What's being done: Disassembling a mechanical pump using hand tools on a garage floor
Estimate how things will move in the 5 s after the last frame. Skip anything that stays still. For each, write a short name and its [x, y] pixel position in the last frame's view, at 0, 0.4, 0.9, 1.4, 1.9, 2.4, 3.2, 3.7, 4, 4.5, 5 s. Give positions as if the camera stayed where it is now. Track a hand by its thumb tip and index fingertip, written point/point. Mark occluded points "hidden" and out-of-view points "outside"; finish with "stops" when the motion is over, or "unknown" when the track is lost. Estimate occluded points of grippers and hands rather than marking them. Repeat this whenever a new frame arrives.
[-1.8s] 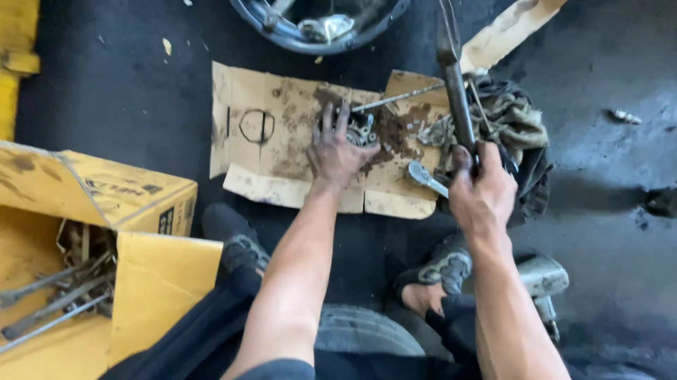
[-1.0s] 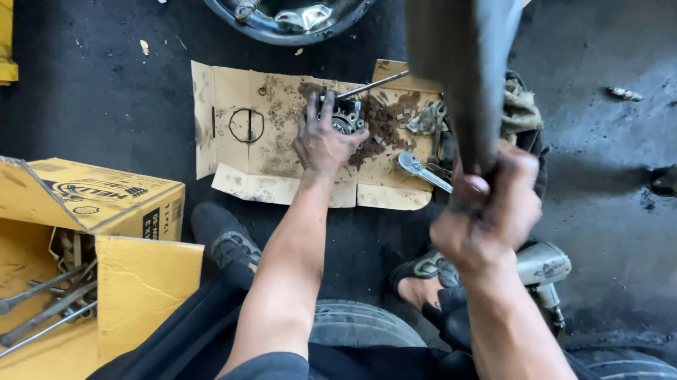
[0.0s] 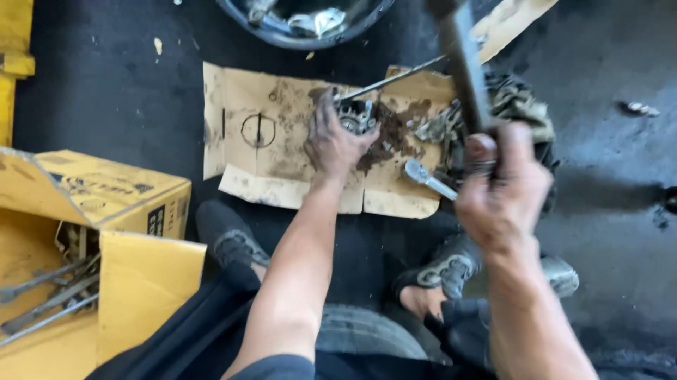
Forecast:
metal pump with black pulley: [353, 120] [352, 112] [350, 106] [352, 110] [352, 111] [350, 113] [380, 131] [398, 126] [390, 129] [374, 124] [375, 125]
long silver combination wrench: [407, 73] [407, 73] [407, 73] [402, 30] [409, 53] [384, 56] [456, 128] [469, 135] [465, 130] [442, 107] [438, 112]
forked steel separator bar: [468, 74] [512, 61] [471, 122] stops
left hand: [378, 119]/[328, 81] [379, 121]/[328, 85] [377, 117]/[326, 82] [379, 121]/[324, 78] [382, 121]/[327, 82] [375, 124]/[329, 95] [410, 155]/[395, 124] [406, 137]/[385, 93] [373, 129]/[366, 101] [378, 126]/[355, 96] [380, 157]/[381, 86]
right hand: [484, 132]/[483, 132] [504, 130]/[492, 139] [499, 47]/[509, 47] outside [501, 15]/[489, 36] [480, 33]/[461, 50] [498, 158]/[496, 149] [502, 161]/[498, 156] [499, 155]/[496, 148] [472, 124]/[470, 121] [490, 139]/[466, 117]

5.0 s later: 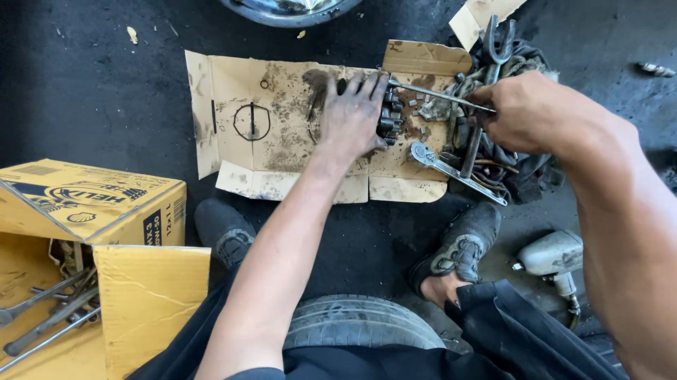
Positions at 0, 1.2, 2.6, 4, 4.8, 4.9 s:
metal pump with black pulley: [379, 114] [382, 115] [382, 116] [385, 112] [387, 130] [393, 130]
long silver combination wrench: [450, 98] [451, 117] [459, 104] [466, 98] stops
forked steel separator bar: [481, 111] [481, 111] [481, 111] [565, 85] [511, 95] [506, 95]
left hand: [385, 148]/[383, 72] [386, 148]/[396, 77] [395, 146]/[382, 70] [396, 138]/[383, 83] [411, 148]/[382, 90] [413, 155]/[387, 94]
right hand: [506, 125]/[477, 101] [503, 151]/[473, 115] [510, 118]/[478, 98] [524, 134]/[511, 152] [455, 200]/[461, 190] [499, 152]/[520, 144]

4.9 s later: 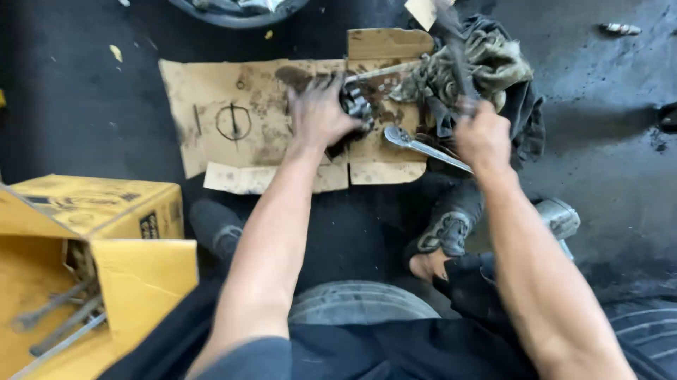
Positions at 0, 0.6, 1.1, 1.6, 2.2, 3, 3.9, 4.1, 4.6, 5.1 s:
metal pump with black pulley: [349, 111] [345, 114] [345, 107] [342, 114] [348, 128] [338, 132] [327, 130] [314, 98] [304, 95] [306, 95]
long silver combination wrench: [397, 70] [397, 70] [374, 66] [377, 82] [357, 80] [364, 91] [366, 108] [370, 105] [334, 113] [328, 113]
forked steel separator bar: [458, 65] [507, 80] [514, 78] stops
left hand: [371, 133]/[339, 77] [362, 132]/[327, 70] [360, 132]/[326, 64] [368, 140]/[327, 74] [343, 145]/[337, 99] [337, 149]/[333, 101] [326, 142]/[331, 87] [328, 114]/[289, 65] [334, 119]/[280, 95] [331, 116]/[289, 90]
right hand: [459, 122]/[478, 110] [494, 127]/[509, 125] [396, 80]/[379, 71] [382, 98]/[390, 91] [370, 103]/[358, 97] [376, 119]/[373, 114] [385, 118]/[373, 105] [384, 127]/[386, 119] [351, 125]/[358, 143] [354, 122]/[358, 143]

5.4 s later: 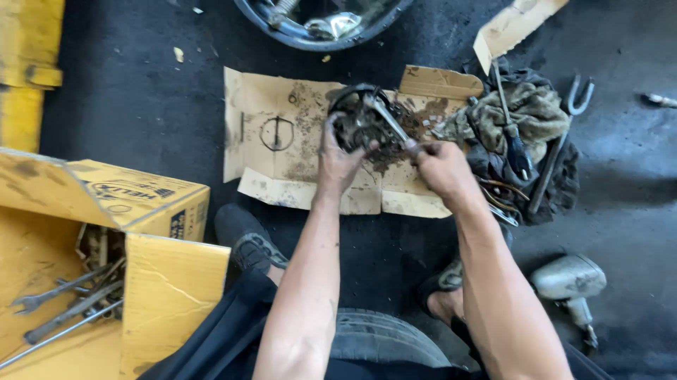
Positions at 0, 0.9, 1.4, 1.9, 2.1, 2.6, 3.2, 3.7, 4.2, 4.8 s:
long silver combination wrench: [405, 137] [389, 142] [386, 138] [396, 137] [399, 142] [386, 157] [392, 149] [393, 147] [431, 133] [470, 103]
left hand: [379, 142]/[343, 111] [359, 84]/[348, 91] [354, 77]/[342, 93] [339, 86]/[341, 105] [338, 89]/[340, 106] [346, 89]/[344, 105] [344, 90]/[341, 105] [344, 90]/[343, 105] [344, 93]/[344, 109] [347, 93]/[347, 112]
right hand: [413, 148]/[409, 159] [383, 185]/[390, 174] [368, 182]/[383, 168] [391, 174]/[400, 153] [391, 152]/[405, 137] [375, 186]/[387, 161] [382, 163]/[383, 168] [385, 158]/[382, 171] [435, 145]/[427, 155] [390, 82]/[400, 110]

